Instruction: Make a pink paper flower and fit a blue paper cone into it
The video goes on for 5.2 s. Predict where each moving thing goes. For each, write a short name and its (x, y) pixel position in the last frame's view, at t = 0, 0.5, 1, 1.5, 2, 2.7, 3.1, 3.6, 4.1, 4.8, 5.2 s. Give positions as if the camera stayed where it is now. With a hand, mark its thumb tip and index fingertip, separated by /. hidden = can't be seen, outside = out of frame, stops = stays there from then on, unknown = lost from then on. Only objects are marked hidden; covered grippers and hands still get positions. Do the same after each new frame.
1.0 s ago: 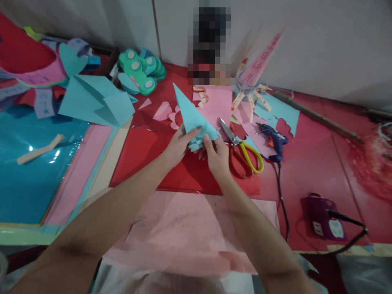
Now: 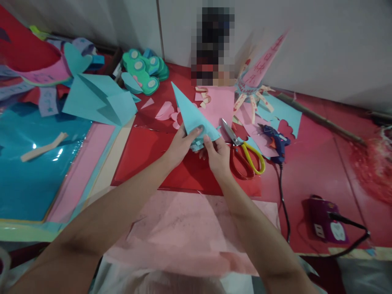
left hand: (204, 126)/(197, 129) (206, 127)/(198, 128) (204, 126)/(198, 126) (206, 127)/(199, 128) (198, 121)/(195, 120) (204, 124)/(197, 126) (197, 121)/(194, 124) (205, 127)/(196, 125) stops
right hand: (205, 135)/(203, 144) (207, 134)/(203, 143) (200, 136)/(201, 141) (201, 135)/(201, 144) (208, 136)/(207, 148) (201, 140)/(200, 144) (196, 144)/(198, 148) (197, 140)/(199, 147) (198, 140)/(199, 146) (197, 140)/(199, 147) (200, 138)/(199, 146)

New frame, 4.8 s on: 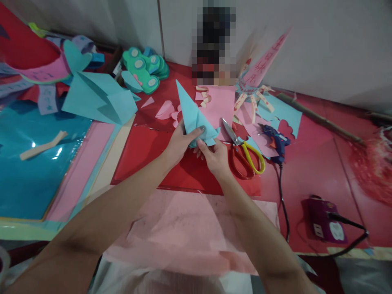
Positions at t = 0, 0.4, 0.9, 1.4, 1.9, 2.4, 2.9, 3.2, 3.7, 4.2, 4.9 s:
left hand: (207, 126)/(197, 124) (206, 126)/(197, 125) (206, 126)/(197, 125) (195, 118)/(192, 123) (204, 126)/(197, 125) (206, 127)/(198, 126) (207, 128)/(198, 125) (208, 128)/(199, 126) (207, 129)/(198, 125) (208, 128)/(199, 127) (205, 125)/(196, 126)
right hand: (197, 139)/(199, 146) (201, 137)/(199, 145) (197, 139)/(199, 145) (208, 137)/(202, 144) (206, 138)/(206, 146) (206, 136)/(205, 147) (204, 136)/(202, 147) (206, 135)/(202, 148) stops

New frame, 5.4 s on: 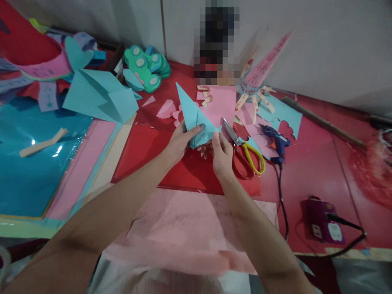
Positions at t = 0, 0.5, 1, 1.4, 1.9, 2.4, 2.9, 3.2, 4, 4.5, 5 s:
light blue paper cone: (195, 118) (194, 118) (193, 120) (194, 122) (206, 133) (203, 136) (206, 136) (211, 133) (231, 103) (255, 90) (246, 95)
left hand: (207, 126)/(199, 126) (206, 126)/(198, 125) (200, 119)/(197, 120) (201, 121)/(199, 110) (203, 146)/(202, 106) (180, 151)/(187, 146) (178, 152)/(188, 149) (176, 146)/(181, 141) (182, 112)/(186, 122) (215, 102)/(212, 108) (216, 111)/(212, 117)
right hand: (214, 132)/(208, 144) (212, 134)/(206, 146) (210, 135)/(208, 146) (223, 129)/(213, 145) (244, 131)/(231, 143) (207, 159)/(203, 156) (204, 159)/(202, 155) (217, 150)/(224, 147) (269, 67)/(255, 90) (320, 51)/(288, 73) (303, 51)/(278, 71)

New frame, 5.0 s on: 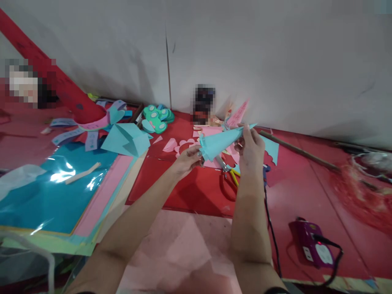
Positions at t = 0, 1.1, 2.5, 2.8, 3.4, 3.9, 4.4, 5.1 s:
left hand: (202, 153)/(203, 154) (202, 148)/(200, 148) (206, 144)/(203, 143) (208, 146)/(201, 148) (208, 154)/(198, 155) (207, 153)/(200, 153) (204, 144)/(202, 148) (204, 142)/(200, 146)
right hand: (245, 123)/(238, 128) (255, 122)/(246, 124) (253, 121)/(245, 124) (252, 122)/(244, 123) (247, 122)/(239, 122) (248, 122)/(240, 122) (250, 122)/(244, 123) (252, 122)/(243, 124)

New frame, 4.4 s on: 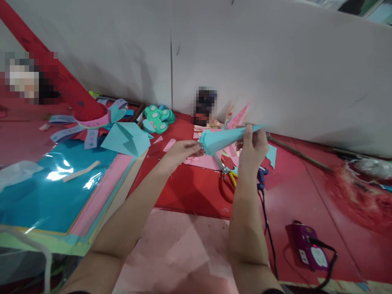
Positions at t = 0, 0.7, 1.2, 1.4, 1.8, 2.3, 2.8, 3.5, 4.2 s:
light blue paper cone: (222, 139) (223, 138) (221, 135) (219, 135) (215, 136) (219, 136) (221, 135) (216, 136) (218, 134)
left hand: (206, 145)/(203, 149) (206, 143)/(201, 147) (201, 140)/(200, 146) (198, 139)/(197, 146) (191, 139)/(192, 145) (194, 138)/(198, 142) (199, 140)/(203, 141) (202, 140)/(196, 146) (195, 138)/(195, 143)
right hand: (251, 126)/(245, 126) (253, 126)/(245, 128) (251, 125)/(244, 128) (248, 125)/(242, 130) (241, 125)/(236, 132) (247, 125)/(243, 134) (247, 126)/(243, 138) (243, 125)/(238, 139) (246, 126)/(239, 138)

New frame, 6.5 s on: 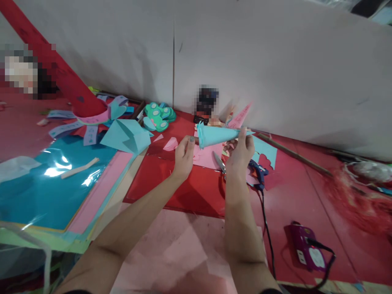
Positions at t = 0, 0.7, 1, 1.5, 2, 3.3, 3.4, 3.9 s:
light blue paper cone: (219, 135) (219, 134) (219, 135) (220, 135) (220, 135) (215, 137) (215, 137) (208, 136)
left hand: (193, 137)/(198, 145) (200, 139)/(200, 146) (202, 140)/(203, 147) (201, 140)/(201, 146) (201, 141)/(201, 146) (201, 139)/(193, 134) (199, 139)/(193, 134) (192, 135)/(190, 140)
right hand: (245, 126)/(240, 138) (246, 126)/(240, 138) (241, 126)/(238, 139) (244, 126)/(240, 140) (246, 125)/(241, 140) (234, 126)/(237, 136) (232, 127)/(235, 135) (221, 130)/(225, 132)

